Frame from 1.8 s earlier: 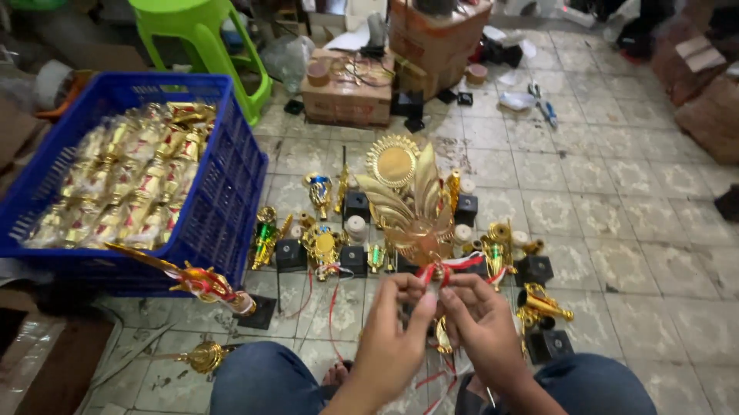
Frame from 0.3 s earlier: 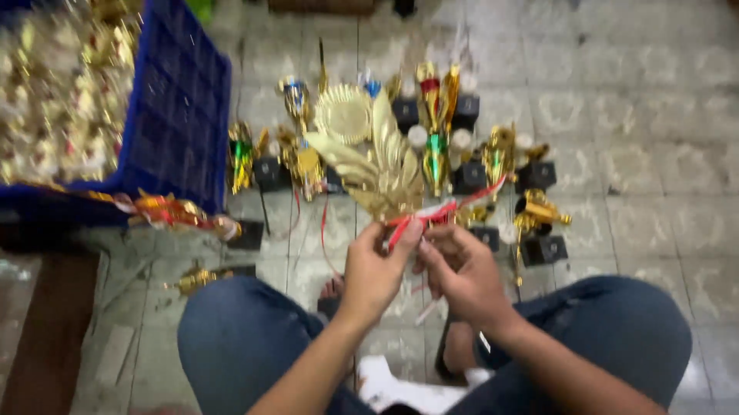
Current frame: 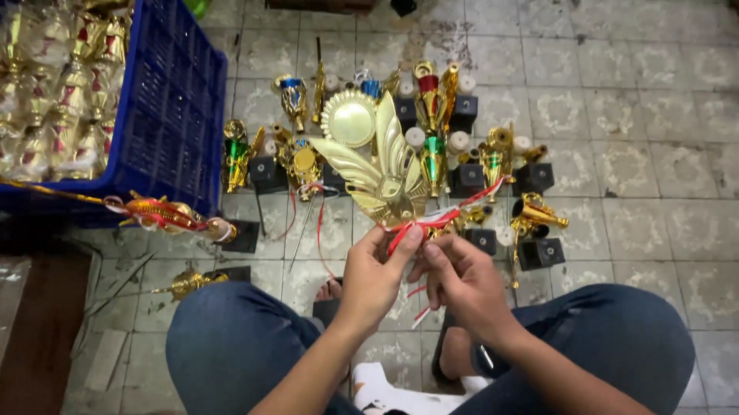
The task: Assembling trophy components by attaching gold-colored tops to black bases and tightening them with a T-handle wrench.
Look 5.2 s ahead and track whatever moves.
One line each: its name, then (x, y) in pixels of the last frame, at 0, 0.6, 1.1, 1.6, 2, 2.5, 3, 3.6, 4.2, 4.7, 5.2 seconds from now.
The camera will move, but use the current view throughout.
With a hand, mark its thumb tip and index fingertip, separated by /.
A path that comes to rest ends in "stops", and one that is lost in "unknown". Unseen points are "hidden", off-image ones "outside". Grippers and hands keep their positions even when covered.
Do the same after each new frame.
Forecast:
gold winged trophy topper with ribbon and rod: (379, 171) (377, 175) (376, 175) (368, 173) (371, 167) (380, 165) (429, 145) (277, 143) (240, 150) (222, 149) (275, 154)
ribbed gold and green trophy cup: hidden hidden hidden hidden hidden hidden (377, 210) (387, 208) (391, 208) (422, 210) (446, 301)
left hand: (419, 228)/(418, 229) (412, 220)/(412, 226) (417, 221)/(414, 224) (410, 220)/(409, 228) (412, 228)/(409, 237) (421, 228)/(412, 237) (416, 252)/(419, 238) (340, 196)/(334, 190) (305, 197)/(308, 197) (268, 188)/(290, 194) (309, 216)/(313, 209)
right hand: (431, 246)/(418, 251) (417, 242)/(409, 246) (421, 238)/(415, 247) (426, 233)/(414, 247) (422, 236)/(411, 245) (431, 236)/(421, 252) (426, 228)/(413, 218) (355, 194)/(357, 186) (391, 214)/(382, 196) (407, 233)/(400, 209) (442, 326)/(435, 290)

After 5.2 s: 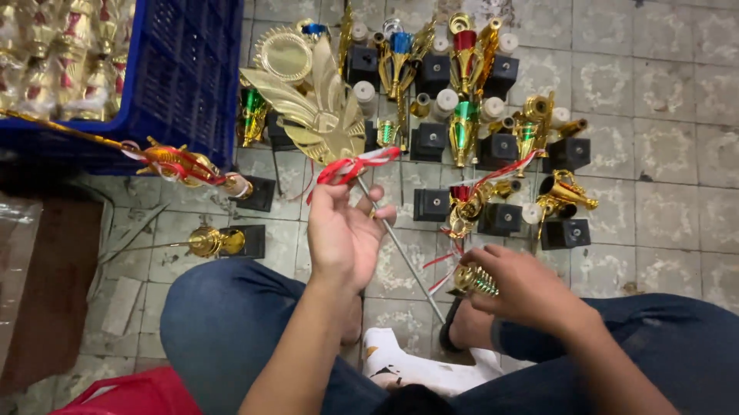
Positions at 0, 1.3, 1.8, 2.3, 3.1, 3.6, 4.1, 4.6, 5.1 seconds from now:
gold winged trophy topper with ribbon and rod: (314, 110) (285, 112) (304, 107) (284, 101) (288, 107) (336, 126) (438, 147) (437, 139) (499, 167)
ribbed gold and green trophy cup: (476, 280) (442, 273) (447, 270) (452, 263) (451, 249) (453, 252) (480, 242) (459, 255) (455, 269)
left hand: (347, 183)/(351, 175) (340, 165)/(346, 167) (376, 174)/(379, 164) (360, 169)/(364, 164) (414, 206)/(419, 181) (437, 221)/(428, 187) (473, 264)/(476, 235) (474, 241)/(465, 222) (487, 275)/(482, 257)
right hand: (473, 307)/(467, 269) (433, 300)/(443, 254) (436, 296)/(449, 254) (436, 283)/(452, 243) (459, 271)/(457, 237) (439, 267)/(463, 230) (468, 256)/(520, 209) (490, 263)/(509, 201) (514, 237)/(518, 201)

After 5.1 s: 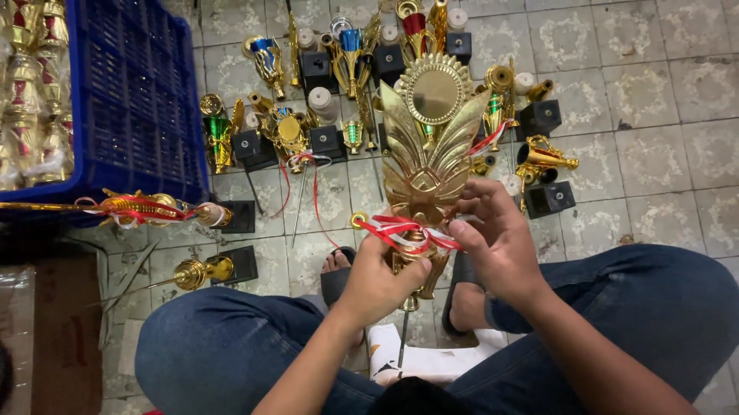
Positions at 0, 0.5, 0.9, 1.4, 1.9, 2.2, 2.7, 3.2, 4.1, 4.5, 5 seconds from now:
gold winged trophy topper with ribbon and rod: (430, 156) (445, 162) (444, 160) (426, 152) (427, 151) (403, 144) (404, 146) (389, 141) (425, 106) (411, 107) (421, 114)
ribbed gold and green trophy cup: (410, 263) (419, 257) (421, 255) (410, 250) (411, 246) (399, 243) (400, 245) (397, 242) (428, 263) (422, 247) (436, 247)
left hand: (435, 264)/(431, 246) (459, 267)/(443, 250) (454, 274)/(440, 252) (442, 251)/(426, 234) (444, 254)/(425, 224) (435, 244)/(416, 218) (436, 246)/(418, 219) (432, 249)/(413, 222) (416, 233)/(425, 240) (394, 218)/(407, 204) (419, 221)/(434, 228)
right hand: (455, 223)/(458, 184) (436, 241)/(433, 194) (448, 235)/(437, 197) (434, 238)/(439, 196) (461, 212)/(452, 186) (478, 198)/(475, 181) (442, 243)/(434, 246) (476, 190)/(469, 211) (496, 203)/(473, 186) (460, 225)/(458, 213) (462, 189)/(457, 199)

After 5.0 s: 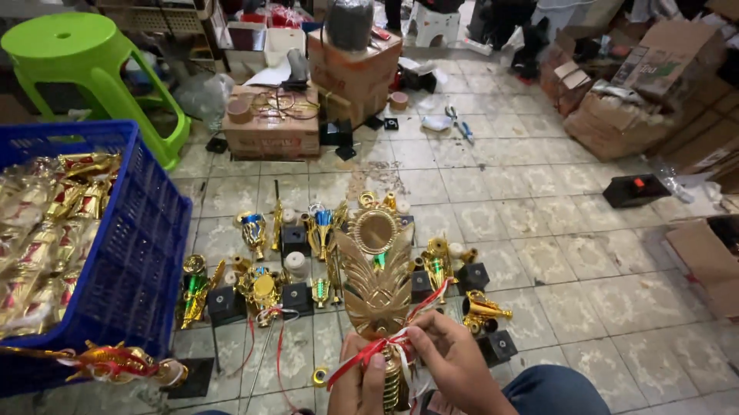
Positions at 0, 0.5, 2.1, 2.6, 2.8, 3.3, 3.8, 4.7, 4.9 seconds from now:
gold winged trophy topper with ribbon and rod: (376, 277) (376, 277) (273, 268) (229, 300) (211, 309) (195, 303) (147, 324) (156, 317) (145, 315)
ribbed gold and green trophy cup: (391, 378) (394, 385) (310, 379) (251, 371) (230, 373) (227, 362) (189, 395) (190, 388) (181, 387)
left hand: (377, 355)/(390, 363) (396, 357)/(393, 350) (316, 350)/(306, 343) (263, 353)/(252, 353) (243, 356)/(233, 356) (253, 348)/(221, 339) (212, 380)/(178, 381) (213, 373)/(179, 381) (205, 375)/(168, 377)
right hand: (408, 331)/(406, 340) (407, 326)/(407, 335) (729, 399)/(717, 373) unknown

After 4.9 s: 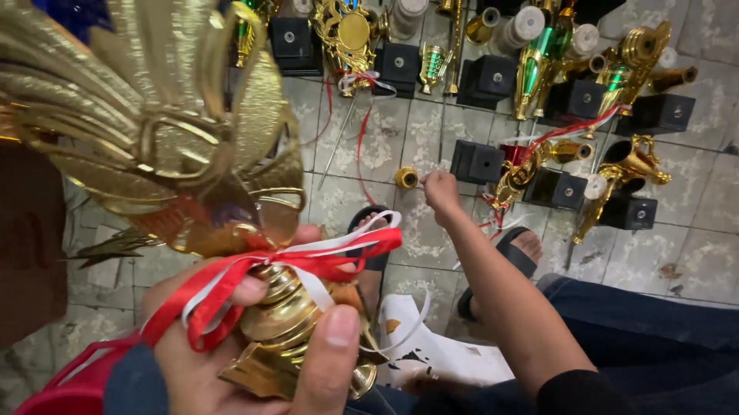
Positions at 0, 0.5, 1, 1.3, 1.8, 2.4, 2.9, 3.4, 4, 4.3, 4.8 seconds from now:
gold winged trophy topper with ribbon and rod: (173, 121) (167, 136) (454, 195) (472, 205) (491, 214) (500, 227) (484, 221) (472, 222) (479, 224) (452, 230) (425, 236)
ribbed gold and green trophy cup: (294, 329) (295, 328) (486, 271) (494, 260) (493, 249) (501, 258) (493, 252) (492, 249) (502, 259) (503, 260) (496, 259)
gold flared trophy stem: (406, 178) (408, 177) outside outside outside outside outside outside (607, 352) (598, 343) (620, 339)
left hand: (342, 310)/(259, 289) (345, 308)/(271, 283) (488, 254)/(462, 233) (497, 238)/(487, 231) (490, 224)/(500, 230) (499, 237)/(508, 242) (490, 230)/(502, 235) (489, 228)/(495, 233) (508, 236)/(506, 237) (501, 233)/(487, 227) (563, 262)/(480, 215)
right hand: (435, 176)/(423, 179) (409, 178)/(422, 175) outside outside outside outside/(634, 368) (581, 412)/(641, 340) (612, 390)/(667, 341) (538, 334)/(579, 294) (528, 320)/(568, 277) (528, 306)/(571, 257)

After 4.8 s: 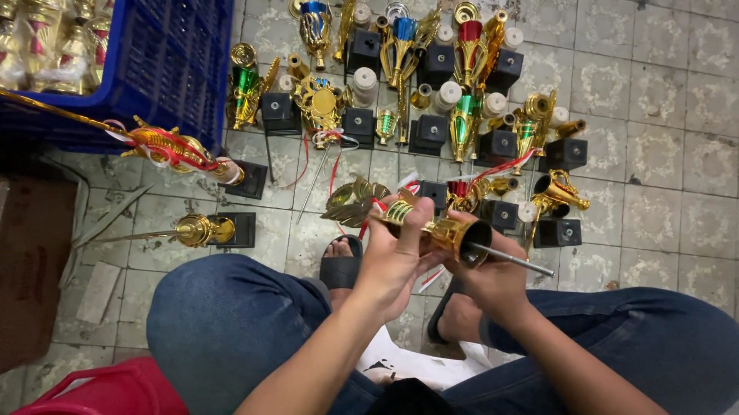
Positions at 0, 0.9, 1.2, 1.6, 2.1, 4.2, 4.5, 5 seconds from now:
gold winged trophy topper with ribbon and rod: (352, 202) (334, 193) (330, 208) (347, 192) (356, 212) (396, 228) (392, 228) hidden
ribbed gold and green trophy cup: (402, 216) (366, 185) (360, 192) (372, 193) hidden hidden hidden hidden
gold flared trophy stem: (464, 240) (405, 178) (403, 188) (398, 184) (414, 206) hidden hidden hidden
black square trophy base: (433, 195) hidden hidden (425, 214) outside (488, 272) (490, 282) (484, 268)
left hand: (428, 198)/(397, 197) (371, 164)/(376, 176) (371, 171)/(380, 184) (366, 176)/(377, 178) (384, 180)/(402, 188) (426, 215)/(416, 218) (418, 217)/(418, 220) (411, 219)/(441, 227)
right hand: (431, 253)/(451, 212) (431, 214)/(443, 205) (399, 217)/(409, 206) (422, 197)/(429, 184) (652, 242)/(644, 222) (475, 288)/(454, 257) (482, 288)/(481, 251) (484, 278)/(479, 235)

